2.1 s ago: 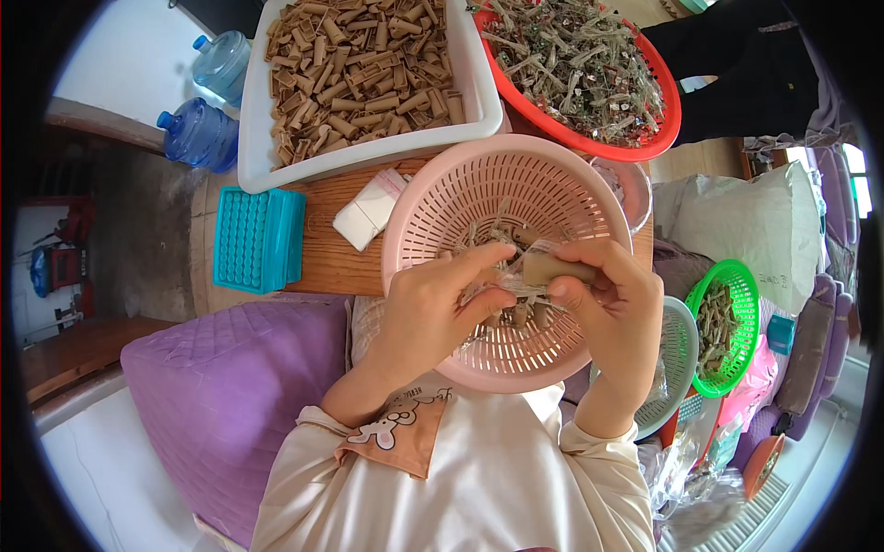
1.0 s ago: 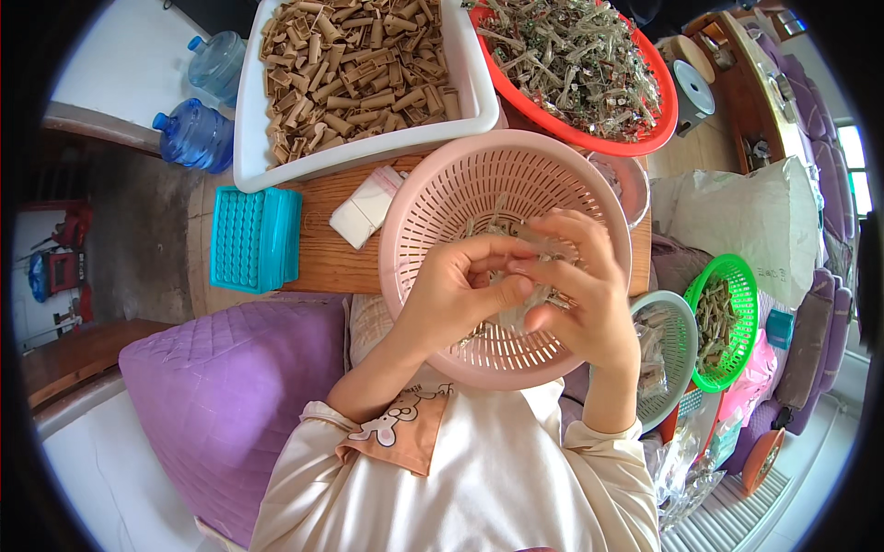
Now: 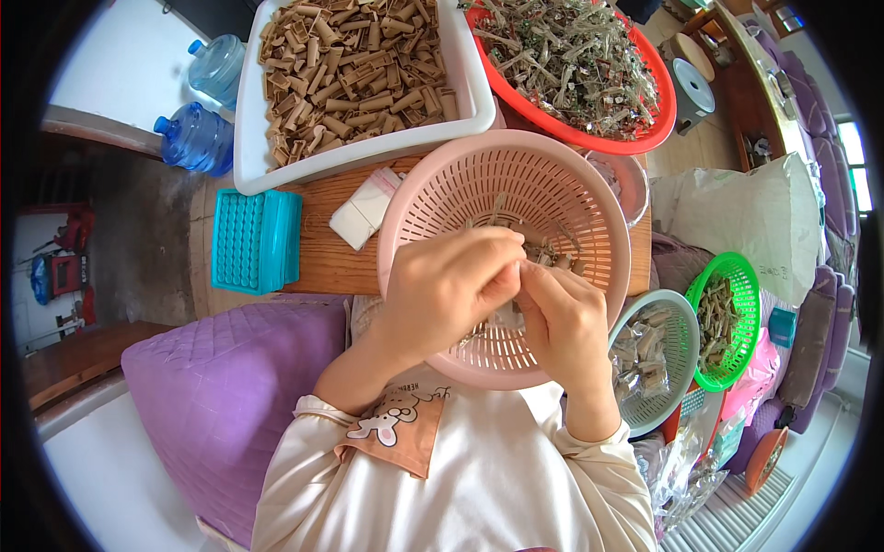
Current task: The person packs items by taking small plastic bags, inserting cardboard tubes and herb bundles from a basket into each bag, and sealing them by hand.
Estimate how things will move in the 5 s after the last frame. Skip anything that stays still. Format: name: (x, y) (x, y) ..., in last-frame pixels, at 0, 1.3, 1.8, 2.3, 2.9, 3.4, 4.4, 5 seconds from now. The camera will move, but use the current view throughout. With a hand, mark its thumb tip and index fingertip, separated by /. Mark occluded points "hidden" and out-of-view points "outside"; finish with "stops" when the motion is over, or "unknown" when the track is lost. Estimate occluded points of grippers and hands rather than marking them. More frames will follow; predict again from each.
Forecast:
small clear plastic bag: (508, 306) (585, 303) (615, 298) (658, 265) (607, 257) hidden hidden hidden
brown cardboard tube: hidden (588, 305) (615, 298) (658, 265) (607, 257) hidden hidden hidden
brown cardboard tube: hidden hidden hidden hidden hidden hidden (555, 190) (612, 188)
left hand: (508, 255)/(512, 241) (577, 350)/(547, 299) (535, 257)/(513, 260) (157, 103)/(150, 94) (621, 247)/(614, 231) (115, 115)/(104, 110) (373, 199)/(366, 184) (359, 205)/(349, 185)
right hand: (525, 290)/(515, 264) (607, 265)/(616, 297) (631, 264)/(630, 292) (666, 225)/(657, 247) (641, 218)/(632, 246) (668, 334)/(681, 340) (547, 211)/(546, 188) (629, 203)/(595, 165)

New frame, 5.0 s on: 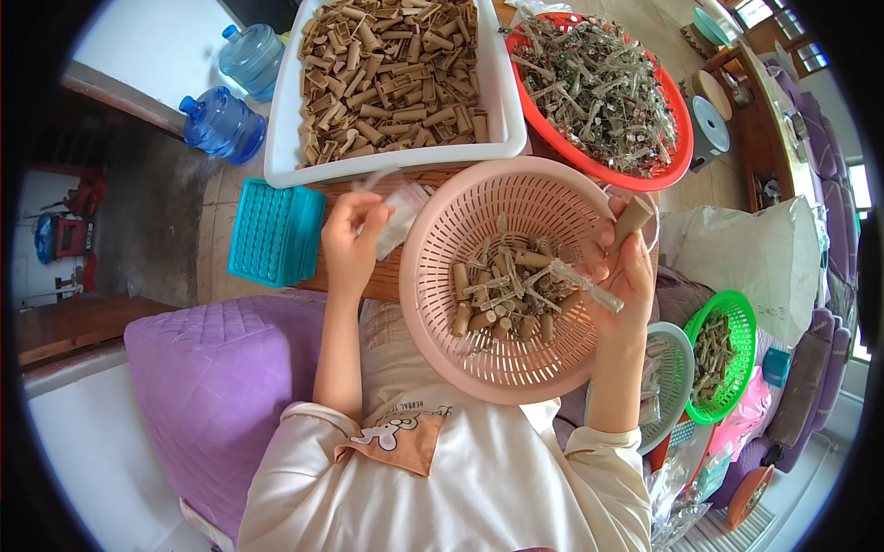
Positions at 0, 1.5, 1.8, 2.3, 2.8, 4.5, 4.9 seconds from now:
small clear plastic bag: (388, 201) (518, 263) (520, 270) (528, 280) (527, 298) (563, 328) hidden
brown cardboard tube: (628, 222) (580, 263) (564, 260) (553, 274) (527, 310) (567, 328) hidden
small wrapped herb bundle: (587, 286) (523, 276) (530, 284) (523, 296) (515, 311) (556, 330) hidden
left hand: (386, 212)/(377, 191) (513, 288)/(503, 256) (519, 296)/(510, 258) (533, 305)/(534, 256) (532, 281)/(539, 249) (541, 290)/(535, 290) (455, 259)/(461, 256)
right hand: (643, 238)/(615, 199) (583, 281)/(601, 257) (573, 276)/(586, 250) (553, 285)/(560, 254) (536, 316)/(541, 270) (587, 308)/(565, 292) (645, 341)/(651, 344)

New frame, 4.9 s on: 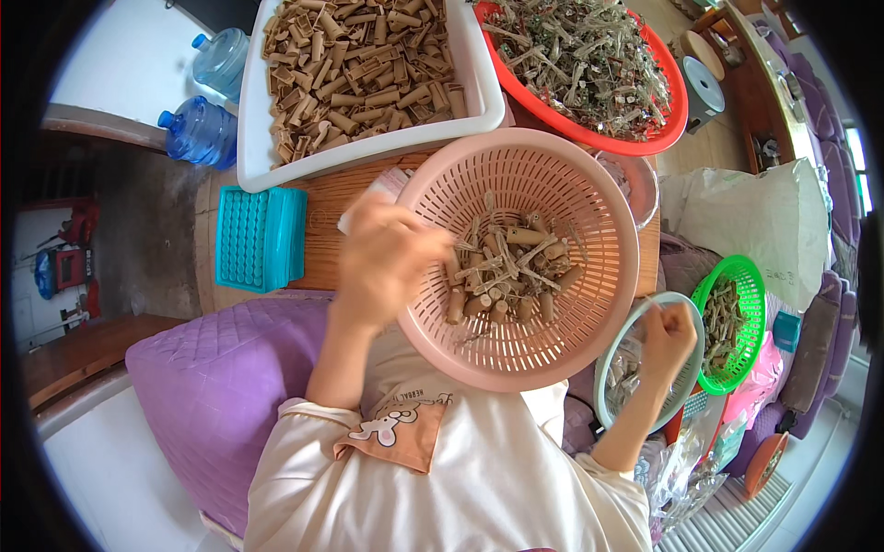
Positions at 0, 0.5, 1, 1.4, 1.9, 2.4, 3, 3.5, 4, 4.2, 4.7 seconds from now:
small clear plastic bag: hidden hidden (376, 197) (480, 315) (496, 300) (511, 261) (505, 273) (512, 268) (527, 302) (537, 309) (535, 273)
brown cardboard tube: hidden hidden (583, 214) (628, 206) (501, 253) (591, 266) (569, 263) (557, 263) (551, 275) (540, 283) (528, 287)
small wrapped herb bundle: hidden hidden hidden (580, 293) (496, 311) (505, 275) (514, 283) (526, 298) (539, 314) (544, 320) (547, 290)
left hand: (435, 246)/(440, 244) (374, 193)/(368, 183) (356, 181)/(356, 177) (489, 315)/(505, 265) (492, 283)/(483, 265) (492, 290)/(481, 243) (505, 295)/(498, 241) (521, 294)/(518, 231) (535, 301)/(542, 231) (541, 287)/(544, 217) (535, 256)/(528, 195)
right hand: (652, 315)/(659, 317) (554, 263)/(553, 232) (573, 232)/(574, 204) (649, 218)/(619, 181) (522, 275)/(507, 230) (580, 287)/(610, 256) (565, 282)/(581, 247) (555, 280)/(567, 252) (561, 286)/(555, 255) (547, 288)/(554, 247) (553, 264)/(551, 228)

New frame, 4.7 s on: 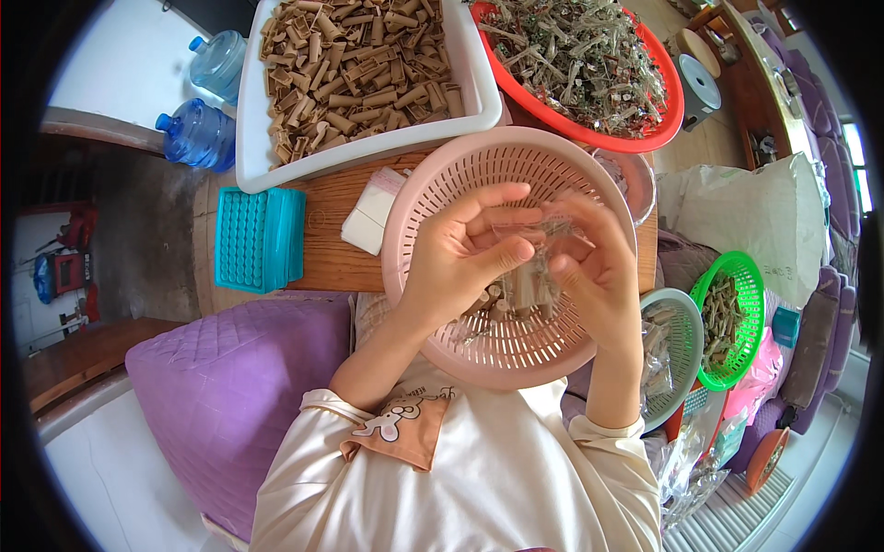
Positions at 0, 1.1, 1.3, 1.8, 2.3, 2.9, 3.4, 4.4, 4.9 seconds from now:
small clear plastic bag: (533, 269) (546, 280) (546, 298) (575, 341) hidden hidden hidden hidden hidden
brown cardboard tube: (526, 283) (536, 287) (535, 306) (567, 343) hidden hidden hidden hidden hidden
small wrapped herb bundle: (544, 286) (557, 294) (558, 309) (582, 347) hidden hidden hidden hidden hidden
small clear plastic bag: hidden hidden hidden hidden hidden (381, 191) (361, 197) (501, 291) (484, 252)
brown cardboard tube: hidden hidden hidden hidden hidden hidden (483, 198) (541, 230) (526, 231)
small wrapped herb bundle: hidden hidden hidden hidden hidden hidden hidden (535, 302) (500, 252)
left hand: (532, 253)/(525, 193) (461, 237)/(466, 234) (502, 260)/(512, 254) (519, 293)/(527, 293) (340, 189)/(341, 185) (362, 184)/(357, 195) (335, 196)/(333, 188) (505, 283)/(504, 266) (467, 260)/(456, 238)
right hand: (550, 261)/(548, 225) (578, 277)/(559, 250) (588, 287)/(553, 257) (632, 306)/(605, 329) (643, 303)/(642, 292) (492, 248)/(486, 238) (496, 208)/(488, 187) (539, 250)/(549, 206) (531, 252)/(527, 210)

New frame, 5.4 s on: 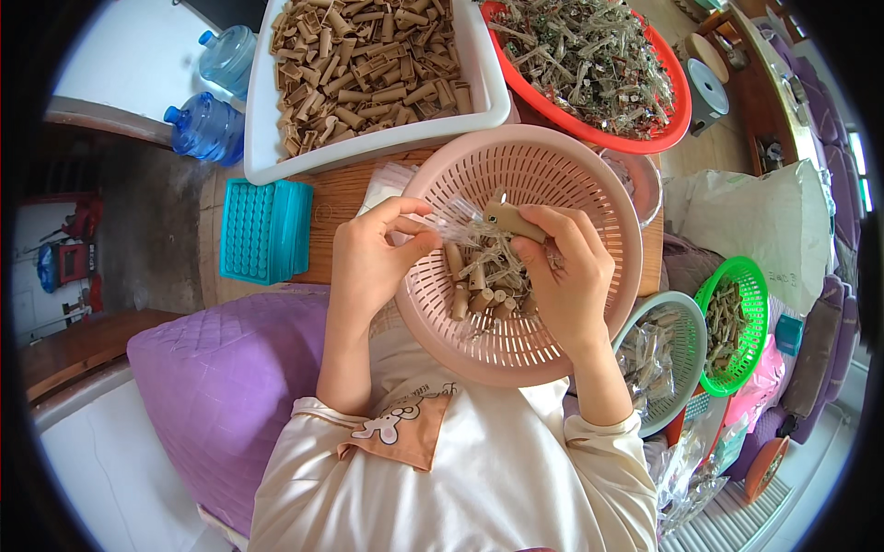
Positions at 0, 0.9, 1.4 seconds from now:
small clear plastic bag: (459, 224) (475, 272) (496, 258)
brown cardboard tube: (515, 221) (505, 250) (507, 244)
small wrapped herb bundle: (466, 232) (470, 289) hidden
left hand: (432, 237)/(424, 211) (482, 272)/(474, 229) (499, 265)/(491, 225)
right hand: (523, 238)/(528, 212) (518, 258)/(516, 228) (510, 262)/(521, 238)

